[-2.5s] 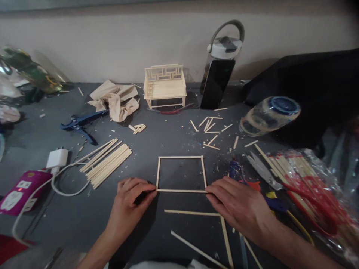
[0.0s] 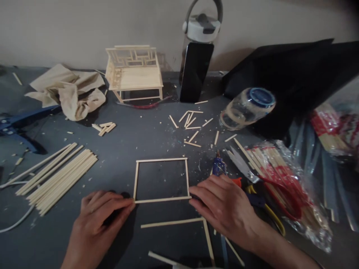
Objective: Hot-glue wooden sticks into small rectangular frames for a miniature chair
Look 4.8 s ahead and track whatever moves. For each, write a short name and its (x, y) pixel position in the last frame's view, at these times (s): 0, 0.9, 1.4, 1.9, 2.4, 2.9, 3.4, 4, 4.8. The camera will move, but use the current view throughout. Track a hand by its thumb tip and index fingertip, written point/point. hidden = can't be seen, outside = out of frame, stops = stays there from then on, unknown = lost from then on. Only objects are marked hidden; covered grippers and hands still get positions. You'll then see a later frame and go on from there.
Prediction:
left hand: (131, 207)/(135, 203) (133, 208)/(136, 204) (132, 207)/(136, 203) (133, 206)/(135, 204) (133, 211)/(133, 206) (180, 203)/(182, 202) (180, 200)/(181, 201) (179, 201)/(182, 202) (139, 171)/(138, 169)
right hand: (194, 197)/(190, 195) (194, 198)/(191, 199) (196, 199)/(196, 204) (200, 200)/(199, 198) (231, 221)/(222, 214) (195, 203)/(193, 201) (194, 201)/(193, 203) (194, 201)/(194, 204) (200, 201)/(197, 201)

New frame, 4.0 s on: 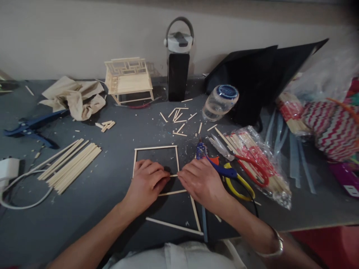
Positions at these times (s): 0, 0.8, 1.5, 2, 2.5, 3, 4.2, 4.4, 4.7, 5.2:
rectangular wooden stick frame: (156, 162) (156, 163) (156, 167) (148, 167) (150, 167) (148, 165) (151, 172) stops
left hand: (169, 176)/(171, 178) (136, 155)/(135, 155) (137, 157)/(139, 155) (127, 157)/(128, 157) (131, 155)/(133, 154) (130, 153)/(131, 155) (130, 156)/(133, 157) (127, 154)/(130, 155) (129, 158)/(132, 156) (127, 156)/(128, 156)
right hand: (180, 176)/(181, 180) (183, 173)/(182, 175) (184, 175)/(182, 177) (179, 180)/(179, 181) (166, 157)/(168, 159) (166, 160)/(166, 161) (171, 154)/(171, 155) (175, 151)/(173, 151) (173, 151)/(174, 154) (159, 189)/(164, 183)

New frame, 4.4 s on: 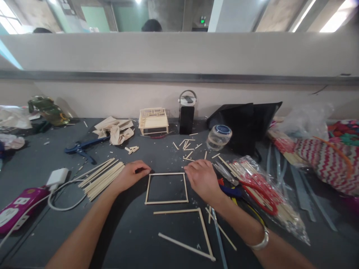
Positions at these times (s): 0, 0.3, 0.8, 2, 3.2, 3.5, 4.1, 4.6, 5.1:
rectangular wooden stick frame: (167, 188) (167, 187) (168, 189) (168, 186) (160, 186) (162, 189) (164, 191) (164, 172) (169, 165)
left hand: (149, 170)/(151, 172) (151, 173)/(152, 173) (149, 172)/(149, 173) (148, 203)/(152, 200) (142, 171)/(143, 175) (146, 175)/(148, 178) (148, 178)/(148, 181) (166, 170)/(170, 166) (174, 166)/(178, 163)
right hand: (187, 171)/(185, 172) (186, 171)/(185, 174) (174, 202)/(178, 198) (189, 201)/(186, 199) (177, 168)/(177, 173) (181, 170)/(178, 171) (179, 175)/(181, 180) (180, 165)/(179, 168) (188, 158)/(188, 162)

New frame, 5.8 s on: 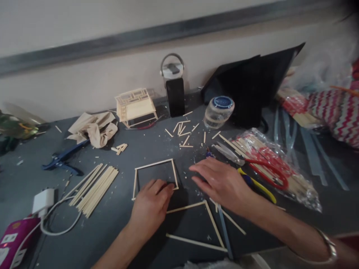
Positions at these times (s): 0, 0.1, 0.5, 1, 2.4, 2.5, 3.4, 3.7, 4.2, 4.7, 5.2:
blue hot glue gun: (210, 158) (210, 158) (220, 174) (233, 175) (211, 180) stops
left hand: (170, 193)/(175, 188) (171, 192)/(175, 190) (174, 189)/(179, 186) (175, 190)/(181, 184) stops
right hand: (196, 176)/(190, 171) (215, 174)/(208, 164) (234, 180)/(226, 161) (234, 186)/(225, 185) (212, 192)/(204, 188) (213, 193)/(206, 189) (212, 192)/(201, 188) (212, 192)/(205, 192) (213, 193)/(205, 190) (211, 193)/(208, 196) (211, 192)/(207, 195)

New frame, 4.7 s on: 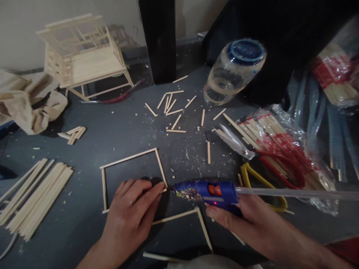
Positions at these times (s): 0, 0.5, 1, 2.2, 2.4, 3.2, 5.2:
blue hot glue gun: (210, 193) (209, 192) (210, 191) (214, 191) (213, 191) (213, 191) (276, 157)
right hand: (207, 207)/(202, 207) (208, 207)/(200, 207) (209, 207)/(202, 208) (212, 208)/(208, 209) (212, 211)/(208, 212) (212, 209)/(205, 207) (273, 165)/(281, 148)

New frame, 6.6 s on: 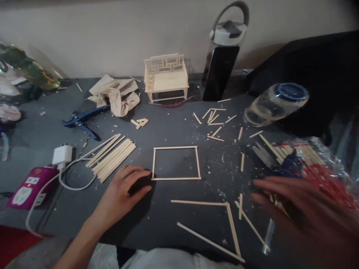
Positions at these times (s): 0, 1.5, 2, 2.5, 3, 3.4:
rectangular wooden stick frame: (176, 163) (176, 163) (199, 175) (226, 175) (242, 170) (235, 168)
left hand: (147, 185)/(149, 174) (151, 182)/(155, 179) (198, 189)/(210, 185) (235, 176)/(236, 180) (283, 139)/(268, 147) (267, 135)/(258, 143)

